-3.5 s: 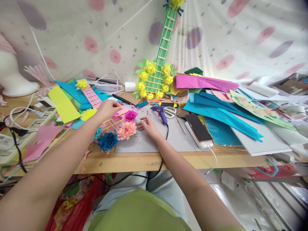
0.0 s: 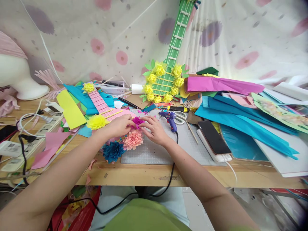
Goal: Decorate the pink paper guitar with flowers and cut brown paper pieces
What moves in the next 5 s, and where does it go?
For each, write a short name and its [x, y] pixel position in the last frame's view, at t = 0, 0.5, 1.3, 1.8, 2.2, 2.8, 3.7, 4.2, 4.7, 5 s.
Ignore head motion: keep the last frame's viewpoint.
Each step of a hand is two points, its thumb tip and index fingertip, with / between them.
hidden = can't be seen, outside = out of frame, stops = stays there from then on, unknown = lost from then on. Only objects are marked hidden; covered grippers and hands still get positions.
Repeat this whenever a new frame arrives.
blue hot glue gun: [169, 117] [169, 117] [170, 118] [169, 117] [169, 117] [162, 116] [152, 123] stops
small magenta paper petal: hidden hidden hidden [120, 123] [123, 119] [129, 122] [132, 123] stops
left hand: [130, 127]/[136, 128] [114, 111]/[113, 114] [109, 115]/[107, 115] [120, 125]/[118, 125] [125, 120]/[120, 118] [131, 125]/[127, 120] [132, 125]/[125, 117] [134, 126]/[127, 118] stops
right hand: [141, 129]/[137, 128] [152, 127]/[151, 129] [174, 118]/[174, 115] [166, 122]/[170, 120] [165, 121]/[169, 121] [160, 121]/[159, 124] [149, 129]/[151, 131] [150, 128]/[151, 130] [151, 128]/[152, 129] [151, 129]/[154, 131]

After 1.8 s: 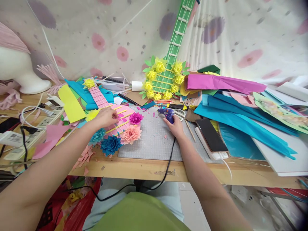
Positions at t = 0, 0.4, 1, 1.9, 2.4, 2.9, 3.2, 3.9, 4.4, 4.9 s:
blue hot glue gun: [167, 114] [167, 114] [159, 113] [150, 119] [151, 118] [152, 118] [151, 119] [165, 113] stops
small magenta paper petal: [118, 118] [121, 114] [127, 117] [130, 119] [131, 118] [131, 118] [131, 118] [132, 112] [139, 110] [147, 110]
left hand: [118, 121]/[116, 120] [123, 115]/[119, 113] [128, 120]/[125, 115] [130, 121]/[123, 113] [132, 121]/[125, 113] [132, 121]/[125, 113] [132, 121]/[125, 113] [134, 113]/[132, 112] [140, 112]/[139, 110] [134, 108]/[136, 108]
right hand: [163, 118]/[168, 117] [163, 117]/[167, 118] [157, 117]/[156, 120] [146, 125]/[148, 126] [147, 124]/[148, 125] [148, 124]/[150, 125] [148, 125]/[151, 126] [162, 114]/[169, 110] [140, 114]/[140, 113] [147, 113]/[148, 115]

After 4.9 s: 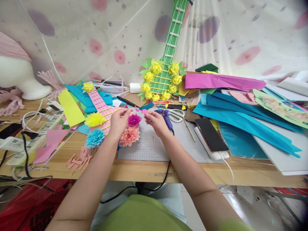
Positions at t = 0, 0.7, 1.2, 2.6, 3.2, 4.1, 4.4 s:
small magenta paper petal: [144, 112] [140, 122] [139, 122] hidden hidden hidden hidden
left hand: [132, 110]/[133, 110] [136, 119]/[136, 116] [136, 119]/[136, 116] [121, 106]/[122, 108] [112, 112]/[111, 117] [124, 120]/[122, 121] [127, 120]/[125, 118]
right hand: [145, 114]/[146, 116] [143, 124]/[145, 126] [139, 124]/[143, 125] [141, 124]/[144, 123] [180, 105]/[182, 115] [176, 113]/[172, 118] [160, 119]/[164, 116]

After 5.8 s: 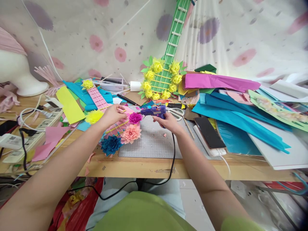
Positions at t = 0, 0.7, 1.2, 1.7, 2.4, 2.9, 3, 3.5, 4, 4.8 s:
blue hot glue gun: [155, 112] [148, 114] [148, 113] [166, 109] [167, 112] stops
small magenta paper petal: [127, 112] [128, 114] [128, 113] [129, 109] [145, 106] [146, 105] [148, 106] [149, 120] [145, 120] [142, 117]
left hand: [129, 118]/[125, 111] [130, 118]/[125, 111] [130, 119]/[126, 111] [132, 111]/[128, 107] [146, 107]/[141, 101] [147, 107]/[141, 99] [146, 108]/[142, 99] [143, 120]/[146, 109] [140, 115]/[143, 110] [139, 115]/[142, 109]
right hand: [153, 117]/[155, 120] [145, 119]/[147, 120] [145, 117]/[148, 121] [161, 111]/[162, 114] [152, 109]/[152, 110] [147, 106]/[147, 108] [148, 106]/[149, 109] [148, 122]/[150, 121] [145, 120]/[146, 116] [143, 118]/[142, 115]

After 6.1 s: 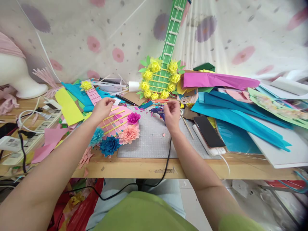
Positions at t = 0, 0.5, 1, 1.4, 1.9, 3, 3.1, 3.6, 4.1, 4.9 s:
blue hot glue gun: [160, 112] [161, 113] [161, 112] [160, 112] [155, 110] [141, 115] [141, 115] [147, 110] [163, 113] [163, 115]
small magenta paper petal: hidden hidden [121, 118] [121, 114] [123, 118] [125, 120] [125, 120] [125, 119] [120, 118] [113, 119]
left hand: [113, 103]/[115, 102] [122, 119]/[120, 118] [119, 119]/[121, 118] [122, 114]/[121, 113] [125, 118]/[120, 116] [124, 119]/[118, 116] [124, 119]/[118, 116] [126, 120]/[121, 117] [122, 120]/[117, 115] [115, 121]/[112, 117]
right hand: [166, 104]/[166, 103] [166, 111]/[165, 113] [159, 114]/[162, 114] [158, 116]/[161, 117] [151, 114]/[154, 116] [138, 120]/[138, 116] [138, 120]/[139, 116] [143, 114]/[145, 115] [160, 115]/[164, 117] [127, 123]/[126, 108]

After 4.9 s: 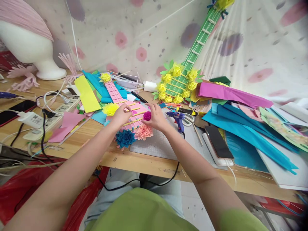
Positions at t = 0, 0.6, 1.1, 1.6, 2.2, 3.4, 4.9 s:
small magenta paper petal: [132, 113] [137, 117] [143, 117] [145, 116] hidden hidden hidden
left hand: [132, 116]/[131, 111] [138, 119]/[137, 119] [143, 121]/[139, 116] [144, 119]/[141, 118] [146, 115]/[142, 118] unknown
right hand: [143, 120]/[144, 105] [146, 117]/[148, 104] [147, 117]/[149, 105] [148, 117]/[149, 106] [149, 121]/[148, 106] [174, 111]/[172, 107] unknown

